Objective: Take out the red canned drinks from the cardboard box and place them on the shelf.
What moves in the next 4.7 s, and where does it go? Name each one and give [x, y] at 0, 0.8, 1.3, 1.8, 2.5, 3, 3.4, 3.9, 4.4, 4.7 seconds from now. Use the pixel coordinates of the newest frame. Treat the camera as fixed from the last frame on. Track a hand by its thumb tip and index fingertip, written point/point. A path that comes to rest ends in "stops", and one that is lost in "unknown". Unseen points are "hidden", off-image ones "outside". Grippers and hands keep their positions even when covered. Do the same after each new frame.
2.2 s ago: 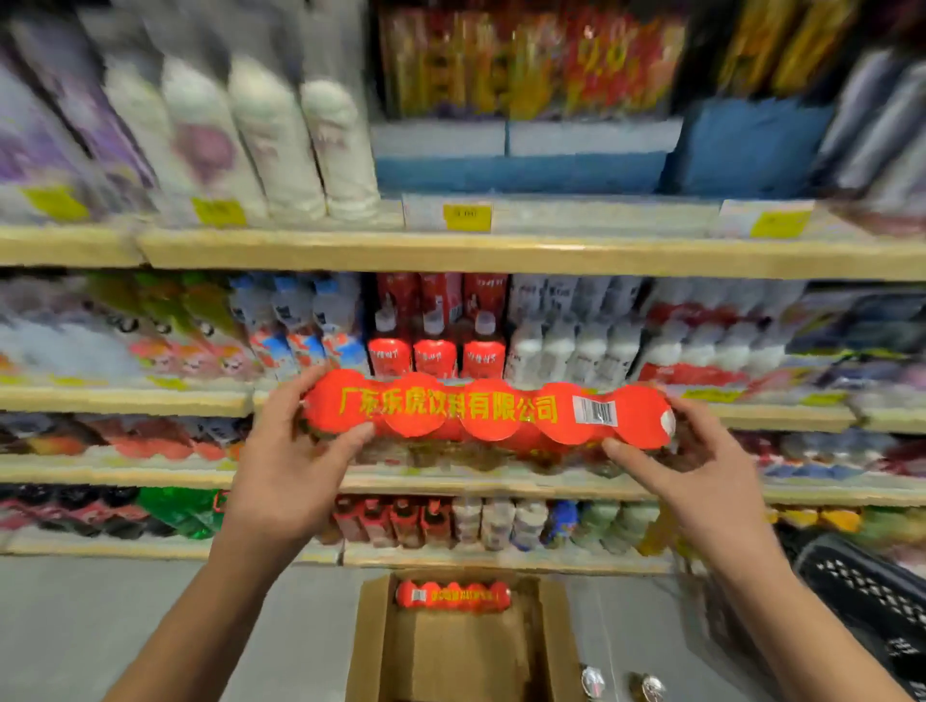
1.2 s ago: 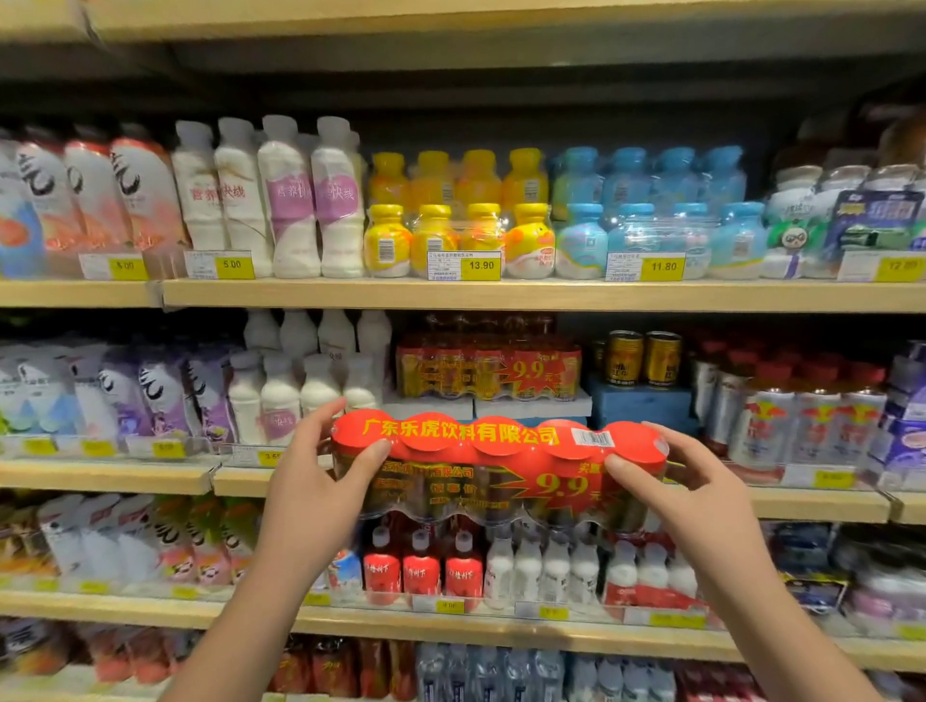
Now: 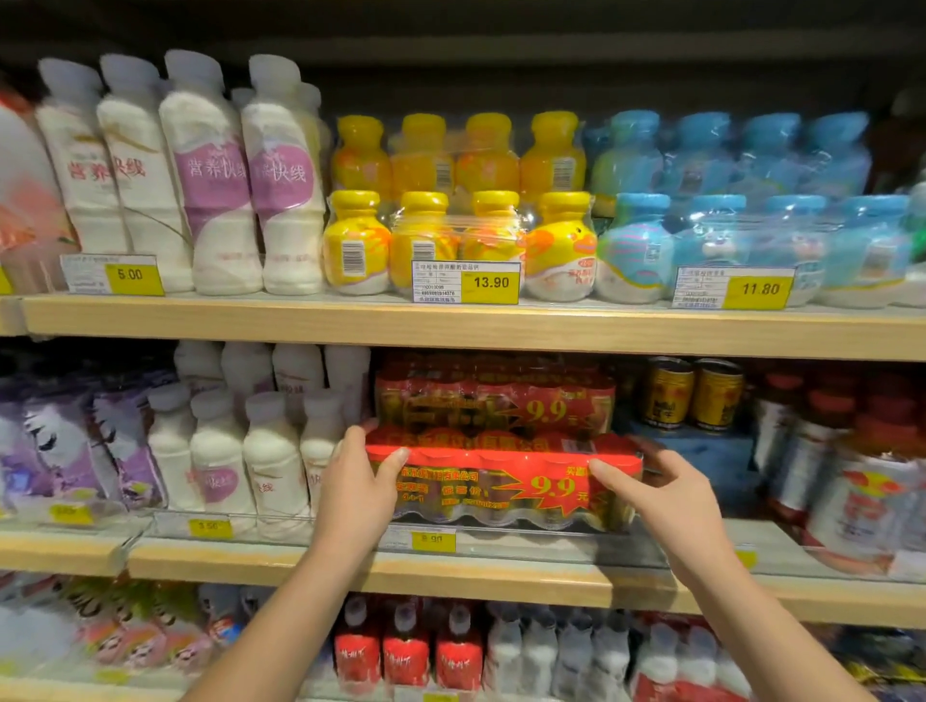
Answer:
red shrink-wrapped can pack: [502, 481] [506, 492] [517, 496] [497, 513] stops
left hand: [402, 443]/[377, 445] [406, 477]/[375, 445] [431, 500]/[405, 452] [357, 587]/[338, 522] outside outside outside outside outside outside
right hand: [594, 465]/[621, 438] [582, 492]/[614, 467] [594, 502]/[624, 457] [550, 644]/[581, 562] outside outside outside outside outside outside

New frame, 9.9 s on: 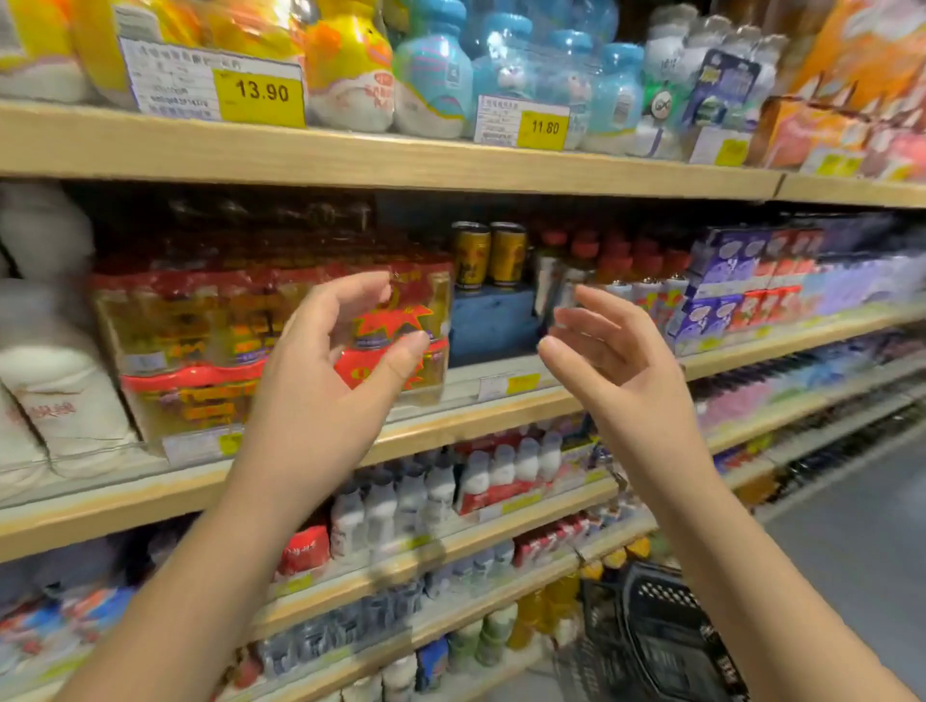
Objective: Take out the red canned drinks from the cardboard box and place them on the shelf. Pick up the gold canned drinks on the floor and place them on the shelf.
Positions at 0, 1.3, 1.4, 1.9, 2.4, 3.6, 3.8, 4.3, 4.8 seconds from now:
gold drink can: hidden outside outside outside outside outside outside [828, 655] outside
left hand: [419, 338]/[393, 282] outside outside outside outside outside outside [728, 662]/[676, 585] outside/[897, 569]
right hand: [546, 345]/[572, 292] outside outside outside outside outside outside [789, 692]/[784, 598] outside

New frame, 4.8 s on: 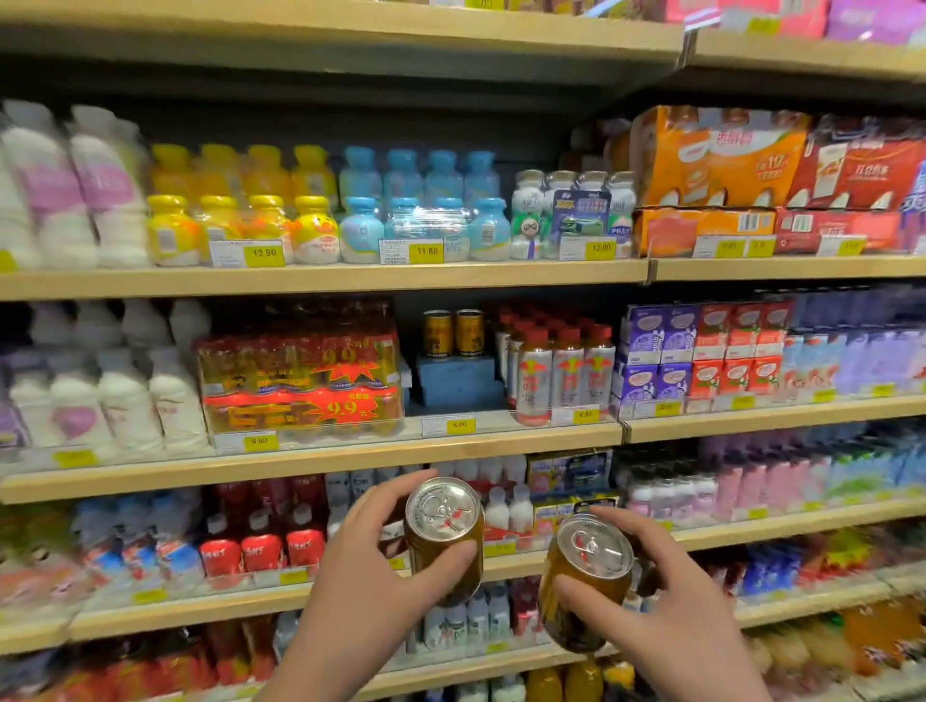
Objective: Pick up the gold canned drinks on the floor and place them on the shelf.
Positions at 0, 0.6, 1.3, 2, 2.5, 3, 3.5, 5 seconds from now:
gold drink can: [444, 536] [391, 397] [435, 364] [420, 370] [420, 383] [420, 396] stops
gold drink can: [586, 579] [489, 441] [497, 361] [518, 364] [497, 358] [456, 380] [452, 390] hidden
left hand: [475, 557]/[437, 466] [427, 413]/[408, 378] [447, 369]/[427, 357] [429, 395]/[425, 368] [429, 400]/[430, 366] [390, 376]/[391, 355] [344, 419]/[348, 391] outside
right hand: [559, 602]/[584, 515] [476, 448]/[498, 401] [483, 364]/[503, 330] [506, 370]/[522, 338] [485, 361]/[501, 331] [443, 377]/[460, 368] [437, 389]/[449, 378] outside

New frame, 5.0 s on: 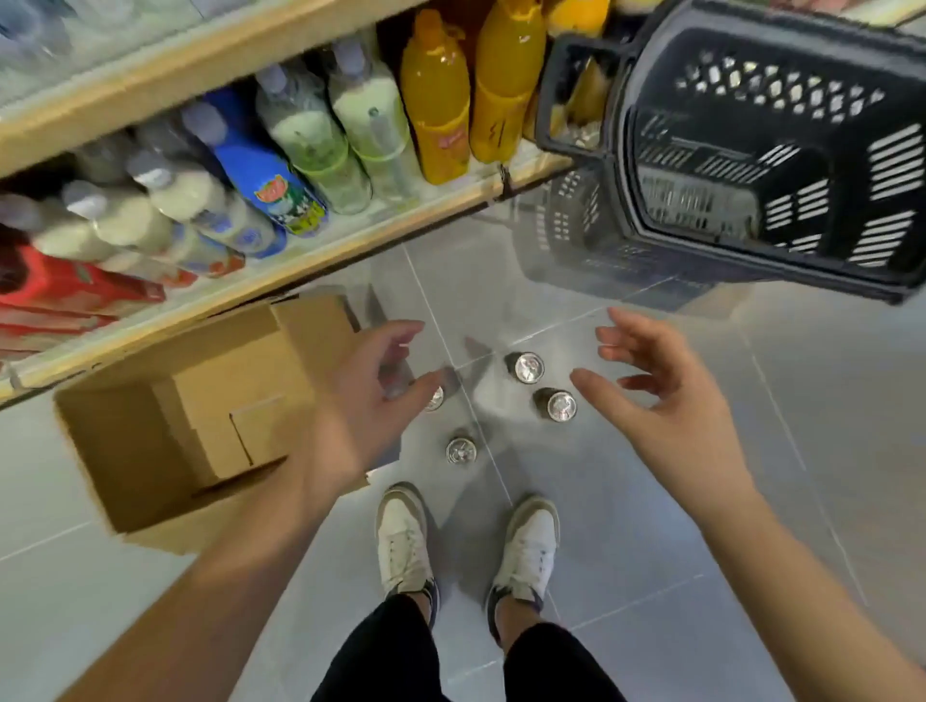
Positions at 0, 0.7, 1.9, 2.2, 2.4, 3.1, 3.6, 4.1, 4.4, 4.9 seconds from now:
gold drink can: [434, 395] [428, 396] outside hidden hidden hidden hidden hidden hidden hidden
gold drink can: [525, 368] [521, 369] outside hidden hidden hidden hidden hidden hidden hidden
left hand: [440, 375]/[423, 330] [440, 415]/[437, 379] [90, 217]/outside unknown
right hand: [577, 377]/[606, 314] [505, 390]/[516, 348] unknown

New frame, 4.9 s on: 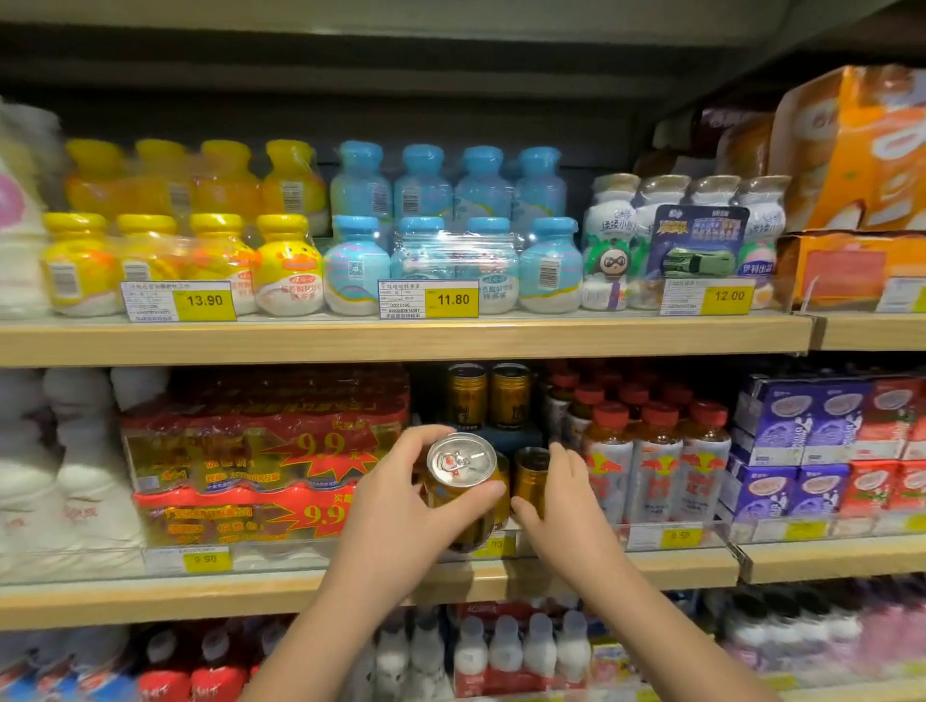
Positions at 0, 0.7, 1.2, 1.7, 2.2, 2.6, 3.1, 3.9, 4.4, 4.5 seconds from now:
gold drink can: [462, 486] [489, 423] [492, 430] [545, 455] hidden hidden hidden hidden hidden hidden
left hand: [504, 492]/[465, 438] [519, 409]/[492, 397] [517, 419]/[477, 395] [617, 519]/[566, 455] outside outside outside outside outside outside
right hand: [513, 490]/[554, 434] [639, 662]/[653, 572] [664, 542]/[680, 474] outside/[789, 606] outside outside outside outside outside outside

